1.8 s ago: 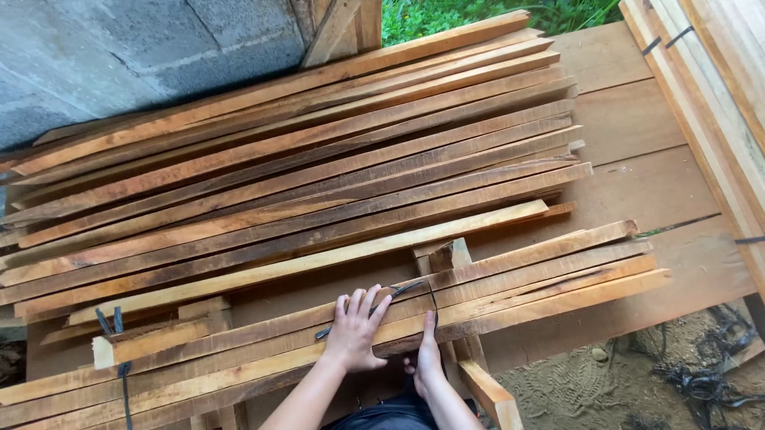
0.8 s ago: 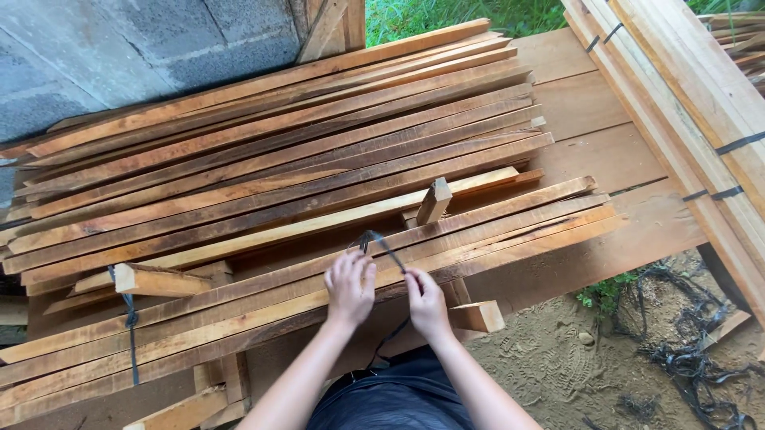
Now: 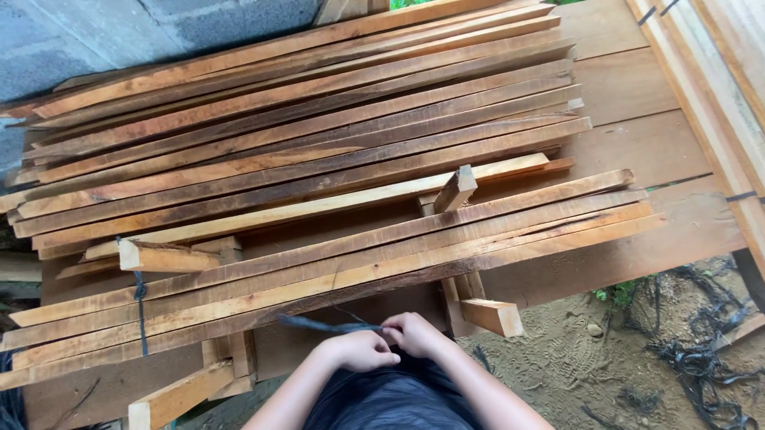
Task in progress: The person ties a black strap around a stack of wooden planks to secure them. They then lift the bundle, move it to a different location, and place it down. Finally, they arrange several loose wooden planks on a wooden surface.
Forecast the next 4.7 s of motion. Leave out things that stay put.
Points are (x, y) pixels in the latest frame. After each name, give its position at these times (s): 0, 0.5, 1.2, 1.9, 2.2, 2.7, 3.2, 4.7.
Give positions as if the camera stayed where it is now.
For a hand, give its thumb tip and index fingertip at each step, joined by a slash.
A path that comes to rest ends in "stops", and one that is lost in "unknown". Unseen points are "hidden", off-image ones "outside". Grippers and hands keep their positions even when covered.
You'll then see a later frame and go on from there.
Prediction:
black strap: (359, 327) (401, 320) (390, 320) (413, 301) (412, 278) (401, 228) (400, 220) (420, 242)
left hand: (396, 362)/(386, 363) (376, 226)/(367, 227) (398, 237)/(395, 240) (403, 202)/(403, 210) (406, 200)/(406, 212) (403, 204)/(402, 221) (390, 207)/(391, 183) (399, 213)/(400, 220)
right hand: (386, 330)/(382, 329) (401, 298)/(404, 290) (430, 272)/(398, 270) (414, 305)/(415, 314) (413, 282)/(411, 285) (400, 236)/(397, 229) (397, 226)/(398, 225) (420, 213)/(414, 209)

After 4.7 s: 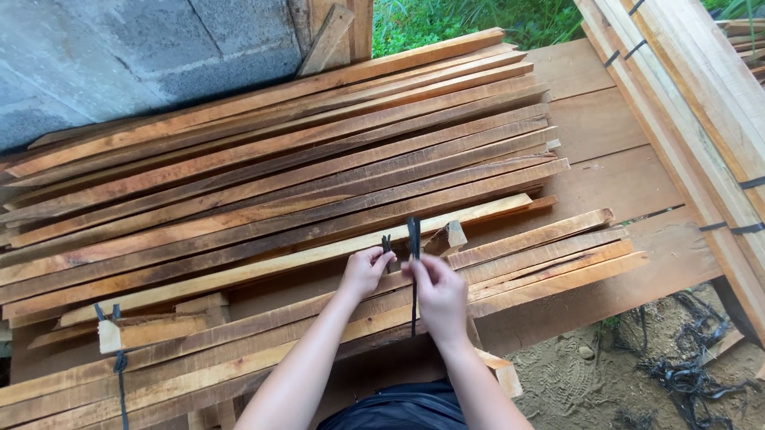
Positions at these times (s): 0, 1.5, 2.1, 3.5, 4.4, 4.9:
black strap: (415, 287) (384, 263) (390, 265) (385, 269) (385, 279) (387, 270)
left hand: (390, 255)/(392, 261) (369, 255)/(368, 251) (390, 266)/(392, 268) (384, 260)/(388, 269) (386, 239)/(387, 253) (384, 247)/(391, 259)
right hand: (414, 263)/(406, 259) (389, 269)/(385, 276) (397, 260)/(395, 270) (393, 272)/(398, 261) (390, 278)/(389, 272) (385, 279)/(387, 276)

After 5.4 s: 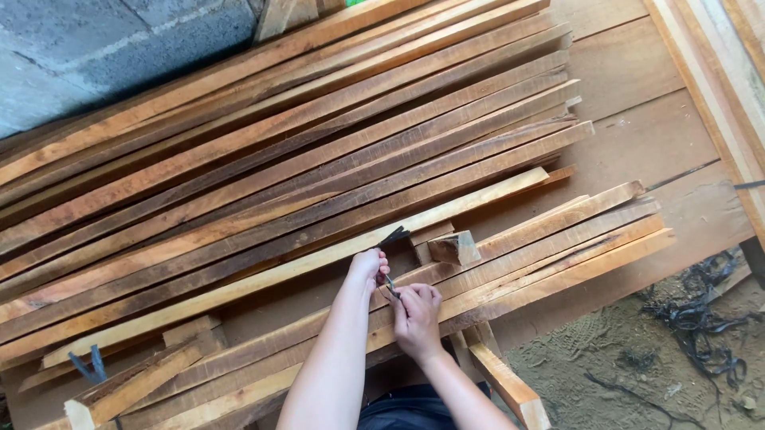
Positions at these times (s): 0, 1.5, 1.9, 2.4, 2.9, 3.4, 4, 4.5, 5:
black strap: (391, 289) (392, 288) (391, 284) (390, 287) (394, 290) (394, 274) (397, 301) (400, 293) (398, 286)
left hand: (379, 251)/(383, 255) (382, 335)/(379, 289) (394, 266)/(397, 275) (384, 256)/(388, 262) (385, 258)/(389, 260) (384, 253)/(390, 258) stops
right hand: (394, 298)/(391, 297) (390, 308)/(392, 301) (391, 300)/(391, 297) (397, 308)/(394, 304) (395, 312)/(395, 308) (401, 266)/(393, 263) (390, 309)/(416, 316) (402, 304)/(406, 319) (401, 298)/(402, 314)

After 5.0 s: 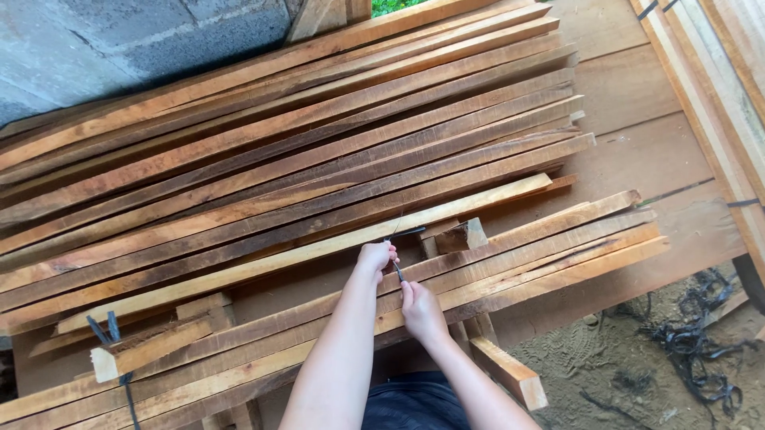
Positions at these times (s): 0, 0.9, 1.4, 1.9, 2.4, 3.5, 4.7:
left hand: (389, 246)/(394, 251) (385, 240)/(391, 248) (393, 246)/(399, 252) (396, 267)/(402, 267) (395, 263)/(401, 258) (399, 265)/(398, 266) (399, 253)/(398, 260)
right hand: (404, 282)/(405, 299) (408, 266)/(401, 279) (397, 262)/(395, 265) (397, 259)/(398, 269) (400, 255)/(400, 262) (408, 264)/(410, 266) (403, 268)/(410, 277)

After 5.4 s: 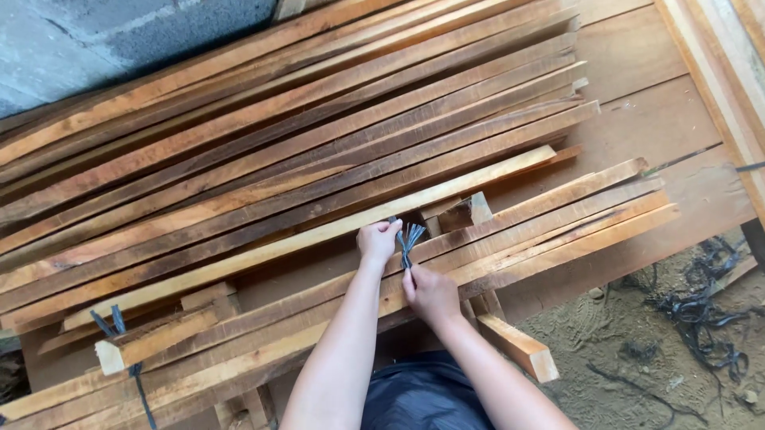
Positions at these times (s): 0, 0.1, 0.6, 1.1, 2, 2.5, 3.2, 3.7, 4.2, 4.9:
black strap: (406, 260) (404, 261) (406, 258) (406, 249) (408, 252) (403, 264) (476, 363) stops
bundle of wooden planks: (351, 303) (351, 303) (351, 303) (351, 303) (351, 303) (351, 303) (351, 303) (351, 303) (360, 304) (350, 326)
left hand: (399, 224)/(394, 232) (397, 221)/(394, 229) (399, 236)/(398, 234) (407, 247)/(407, 246) (404, 248)/(406, 246) (389, 250)/(386, 250) (360, 350)/(330, 297) (358, 352)/(326, 290) (370, 344)/(345, 297) (336, 358)/(303, 309)
right hand: (406, 273)/(414, 282) (415, 265)/(416, 277) (398, 228)/(405, 227) (388, 214)/(393, 227) (385, 209)/(389, 223) (376, 206)/(385, 190) (387, 348)/(384, 284) (369, 343)/(372, 264) (328, 273)/(364, 262) (343, 311)/(369, 291)

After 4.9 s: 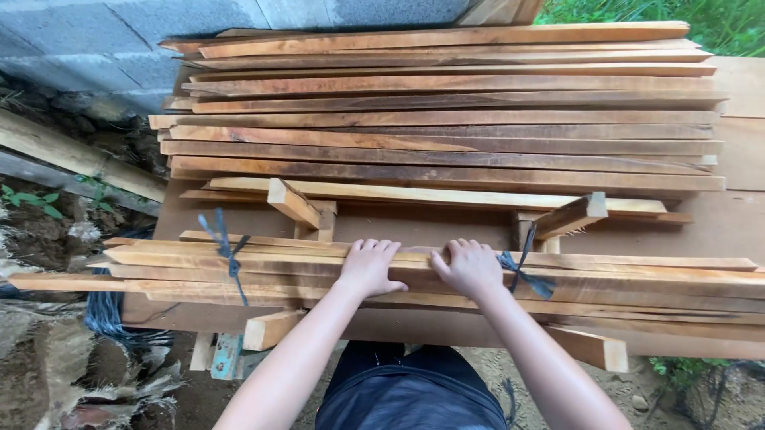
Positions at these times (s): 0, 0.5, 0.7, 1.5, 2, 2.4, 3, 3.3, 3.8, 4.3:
bundle of wooden planks: (424, 277) (428, 301) (431, 310) (428, 310) (428, 322) (435, 321) (433, 321) (431, 320) (427, 312) (425, 302)
left hand: (407, 291)/(394, 243) (403, 324)/(396, 274) (424, 327)/(400, 279) (416, 274)/(401, 284) (580, 318)/(538, 309) (579, 306)/(544, 308) (578, 299)/(542, 296) (571, 297)/(539, 304) (428, 336)/(426, 282) (448, 326)/(430, 274)
right hand: (432, 253)/(454, 253) (434, 299)/(462, 281) (440, 301)/(462, 293) (483, 302)/(478, 299) (560, 322)/(529, 316) (564, 316)/(531, 308) (562, 314)/(530, 305) (560, 326)/(530, 319) (450, 279)/(463, 274) (441, 287)/(429, 287)

